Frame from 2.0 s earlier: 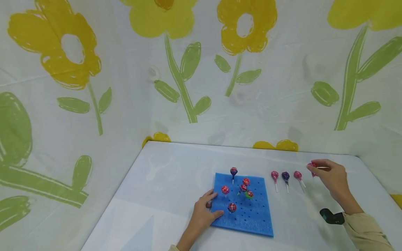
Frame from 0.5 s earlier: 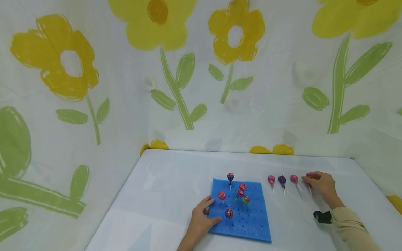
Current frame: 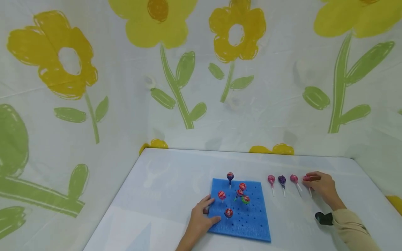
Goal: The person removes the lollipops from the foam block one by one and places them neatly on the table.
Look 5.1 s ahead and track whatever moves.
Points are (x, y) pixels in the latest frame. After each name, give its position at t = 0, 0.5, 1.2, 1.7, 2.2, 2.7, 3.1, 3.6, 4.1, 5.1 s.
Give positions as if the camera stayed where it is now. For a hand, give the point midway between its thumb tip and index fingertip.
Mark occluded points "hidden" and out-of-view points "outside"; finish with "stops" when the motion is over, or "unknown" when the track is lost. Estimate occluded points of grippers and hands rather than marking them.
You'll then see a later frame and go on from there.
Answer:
right hand: (306, 180) (307, 180) (308, 175) (296, 176) (281, 180) (267, 187) (258, 195) (248, 201) (241, 199) (243, 194)

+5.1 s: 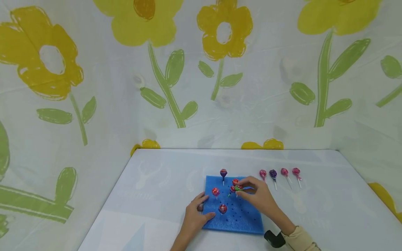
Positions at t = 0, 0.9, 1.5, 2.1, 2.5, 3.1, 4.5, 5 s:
green lollipop: (237, 188) (252, 182) (266, 176) (283, 174) (291, 172) (305, 167) (310, 171) (309, 172)
right hand: (236, 189) (249, 181) (266, 175) (281, 174) (290, 172) (305, 166) (308, 169) (310, 173)

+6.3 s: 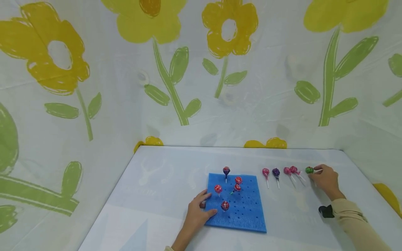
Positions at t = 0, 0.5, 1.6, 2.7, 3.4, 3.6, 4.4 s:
right hand: (314, 174) (314, 172) (282, 167) (253, 181) (238, 183) (237, 183) (234, 181)

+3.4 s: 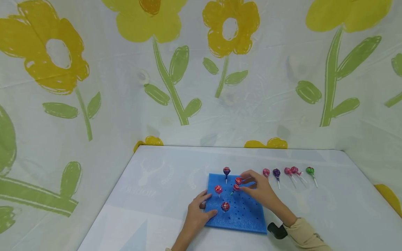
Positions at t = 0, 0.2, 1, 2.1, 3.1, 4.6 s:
red and pink lollipop: (238, 181) (237, 181) (238, 180) (248, 172) (262, 178) (271, 192)
right hand: (239, 183) (237, 183) (234, 182) (245, 173) (259, 178) (268, 190)

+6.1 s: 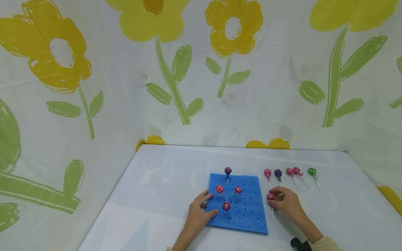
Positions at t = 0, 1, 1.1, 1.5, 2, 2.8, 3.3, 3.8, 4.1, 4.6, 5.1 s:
red lollipop with green stick: (238, 190) (238, 190) (238, 190) (238, 190) (238, 190) (238, 190) (231, 189) (229, 187) (231, 184) (236, 182) (246, 181)
right hand: (269, 198) (270, 197) (271, 196) (267, 192) (257, 192) (238, 192) (229, 191) (226, 189) (228, 186) (233, 183) (243, 181)

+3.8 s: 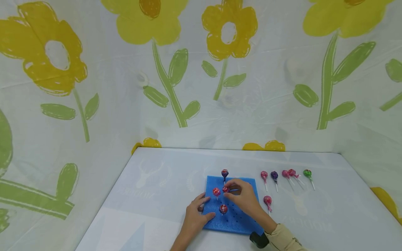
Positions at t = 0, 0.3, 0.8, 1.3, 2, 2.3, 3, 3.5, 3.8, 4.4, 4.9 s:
red lollipop with green stick: (226, 189) (228, 186) (233, 184) (243, 183) (256, 183) (262, 182) (273, 184) (279, 189) (280, 192) (281, 196) (281, 199)
right hand: (223, 191) (225, 188) (230, 185) (240, 183) (254, 184) (260, 184) (271, 184) (277, 188) (278, 190) (277, 195) (278, 199)

